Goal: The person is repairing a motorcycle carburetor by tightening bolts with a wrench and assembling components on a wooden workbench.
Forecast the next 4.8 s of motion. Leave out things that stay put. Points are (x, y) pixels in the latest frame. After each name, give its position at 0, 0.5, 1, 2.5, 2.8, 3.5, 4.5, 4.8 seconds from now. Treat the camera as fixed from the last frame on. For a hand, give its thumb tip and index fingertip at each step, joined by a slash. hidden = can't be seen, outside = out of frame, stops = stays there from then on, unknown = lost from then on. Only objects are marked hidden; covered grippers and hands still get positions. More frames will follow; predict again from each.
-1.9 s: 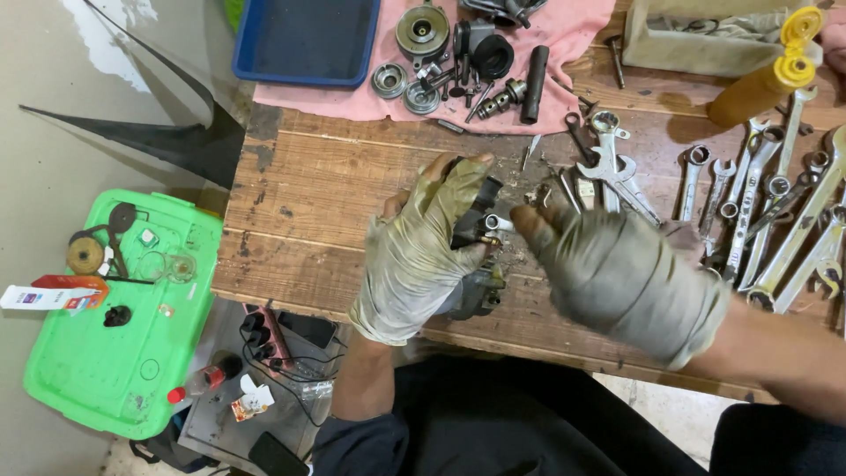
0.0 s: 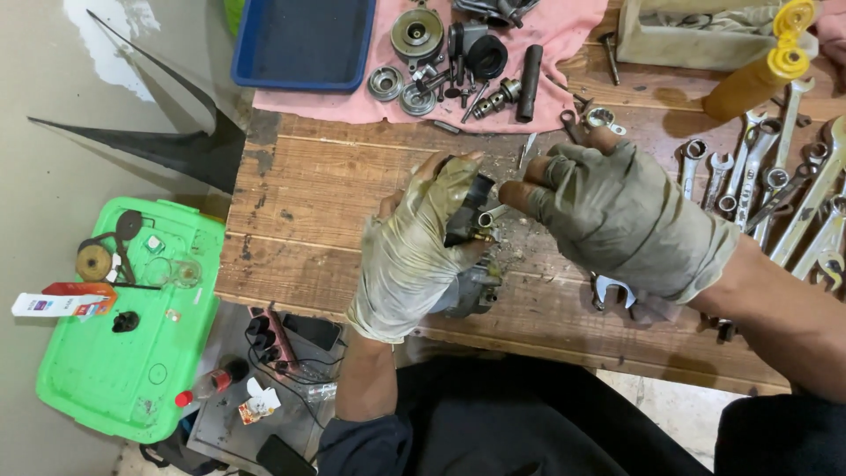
small silver ring wrench: (500, 212) (499, 228) (501, 211) (499, 222) (516, 202) (498, 224) (499, 223) (518, 203)
right hand: (512, 205)/(508, 216) (552, 254)/(513, 211) (511, 201)/(529, 227) (507, 255)/(522, 209) (534, 190)/(541, 225) (519, 249)/(497, 204) (534, 227)/(508, 199) (528, 192)/(537, 223)

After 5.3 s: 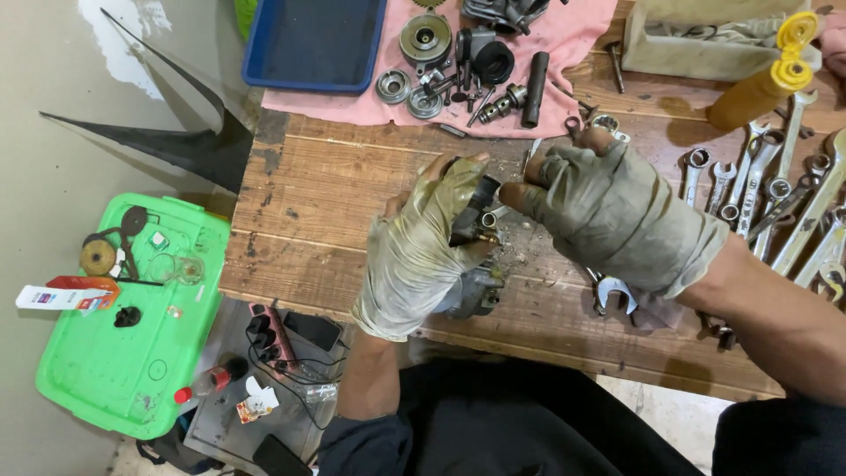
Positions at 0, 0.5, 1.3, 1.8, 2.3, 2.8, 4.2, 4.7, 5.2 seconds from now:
small silver ring wrench: (501, 212) (511, 207) (500, 230) (502, 213) (520, 205) (500, 210) (504, 216) (509, 212) (503, 229)
right hand: (521, 207)/(518, 218) (550, 213)/(517, 186) (544, 259)/(516, 215) (532, 199)/(505, 201) (528, 226)/(551, 232) (528, 199)/(517, 198) (572, 191)/(555, 175) (543, 193)/(516, 196) (542, 238)/(516, 198)

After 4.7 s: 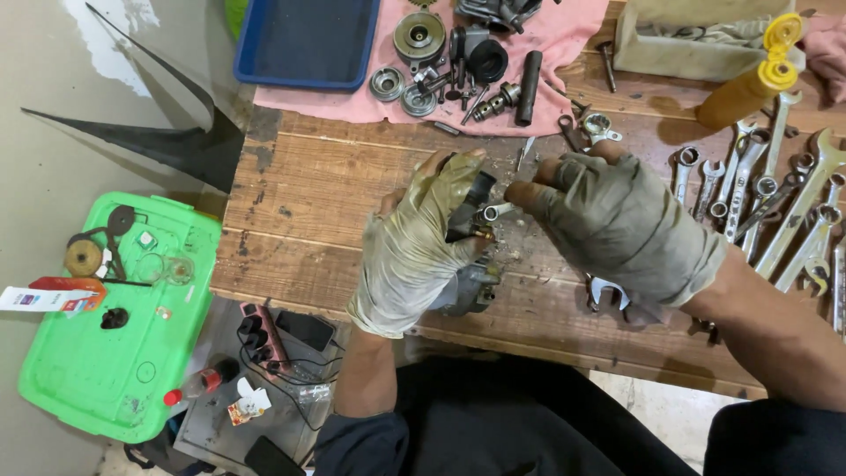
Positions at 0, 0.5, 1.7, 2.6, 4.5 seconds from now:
small silver ring wrench: (504, 209) (497, 225) (507, 213) (497, 229) (504, 213)
left hand: (494, 243)/(471, 159) (491, 242)/(470, 162) (504, 240)/(475, 155) (497, 241)/(475, 160) (469, 243)/(476, 158)
right hand: (537, 190)/(510, 193) (536, 235)/(510, 194) (542, 211)/(577, 187) (542, 242)/(508, 206) (563, 177)/(543, 159)

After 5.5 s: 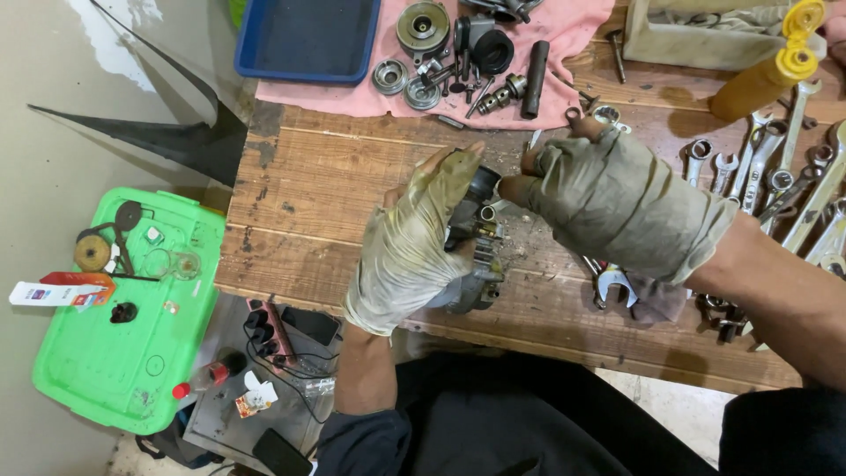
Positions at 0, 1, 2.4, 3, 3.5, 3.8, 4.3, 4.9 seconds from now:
small silver ring wrench: (498, 206) (496, 205) (501, 219) (500, 204) (497, 226) (513, 204) (501, 206) (512, 206)
left hand: (467, 241)/(475, 151) (497, 238)/(475, 147) (497, 236)/(474, 146) (496, 237)/(468, 152) (497, 238)/(476, 146) (487, 238)/(469, 150) (495, 237)/(475, 148) (496, 234)/(469, 150)
right hand: (548, 193)/(520, 203) (551, 185)/(515, 185) (530, 236)/(532, 202) (530, 185)/(515, 190) (514, 231)/(543, 209) (533, 208)/(523, 201) (517, 200)/(526, 222) (549, 201)/(523, 192)

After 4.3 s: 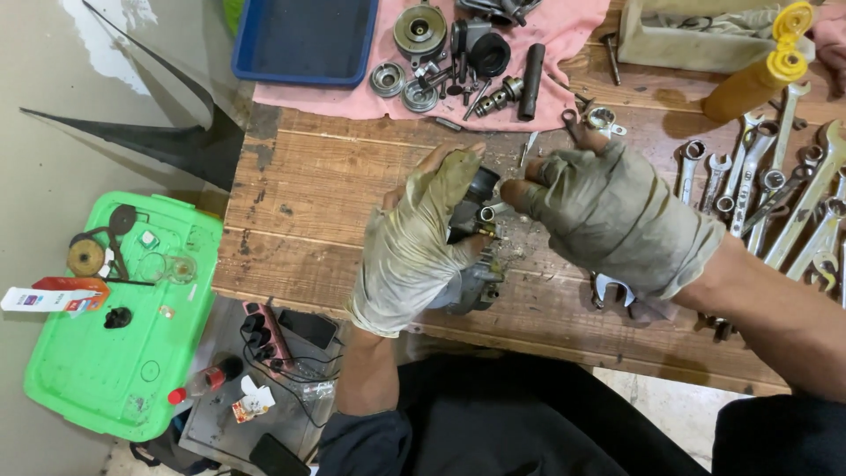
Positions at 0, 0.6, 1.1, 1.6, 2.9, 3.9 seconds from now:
small silver ring wrench: (500, 208) (511, 207) (499, 207) (518, 204) (508, 207) (509, 209)
right hand: (515, 201)/(525, 223) (547, 202)/(522, 193) (517, 194)/(526, 202) (528, 186)/(540, 243) (546, 194)/(510, 196) (525, 198)/(522, 211)

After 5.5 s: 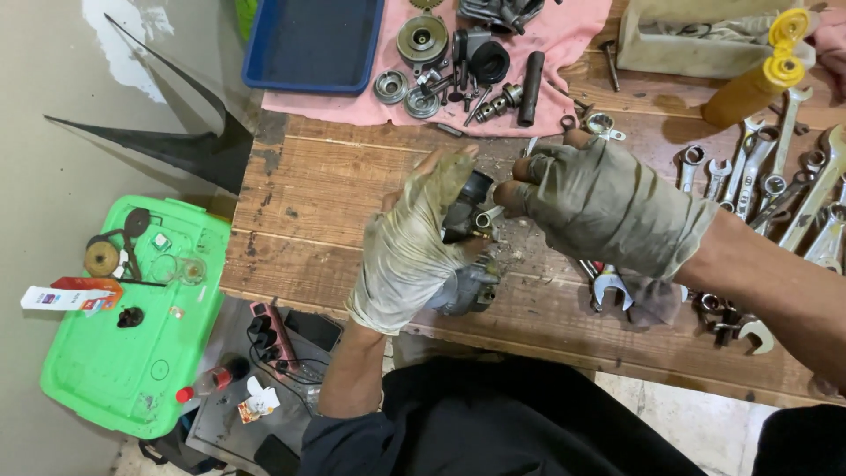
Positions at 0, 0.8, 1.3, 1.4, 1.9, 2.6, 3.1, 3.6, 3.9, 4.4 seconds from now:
black and grey carburetor: (464, 245) (466, 241) (466, 230) (465, 232) (463, 227) (465, 228) stops
left hand: (488, 242)/(465, 152) (481, 245)/(469, 156) (487, 230)/(470, 156) (485, 231)/(470, 155) (486, 223)/(469, 154) (487, 226)/(466, 152) (491, 234)/(466, 152) (487, 245)/(470, 152) (483, 241)/(471, 155) (492, 231)/(472, 159)
right hand: (542, 185)/(507, 197) (534, 177)/(505, 192) (508, 200)/(512, 196) (509, 206)/(521, 198) (518, 208)/(527, 215) (516, 219)/(530, 207) (501, 226)/(523, 237) (505, 214)/(527, 227) (506, 213)/(530, 223) (501, 201)/(540, 212)

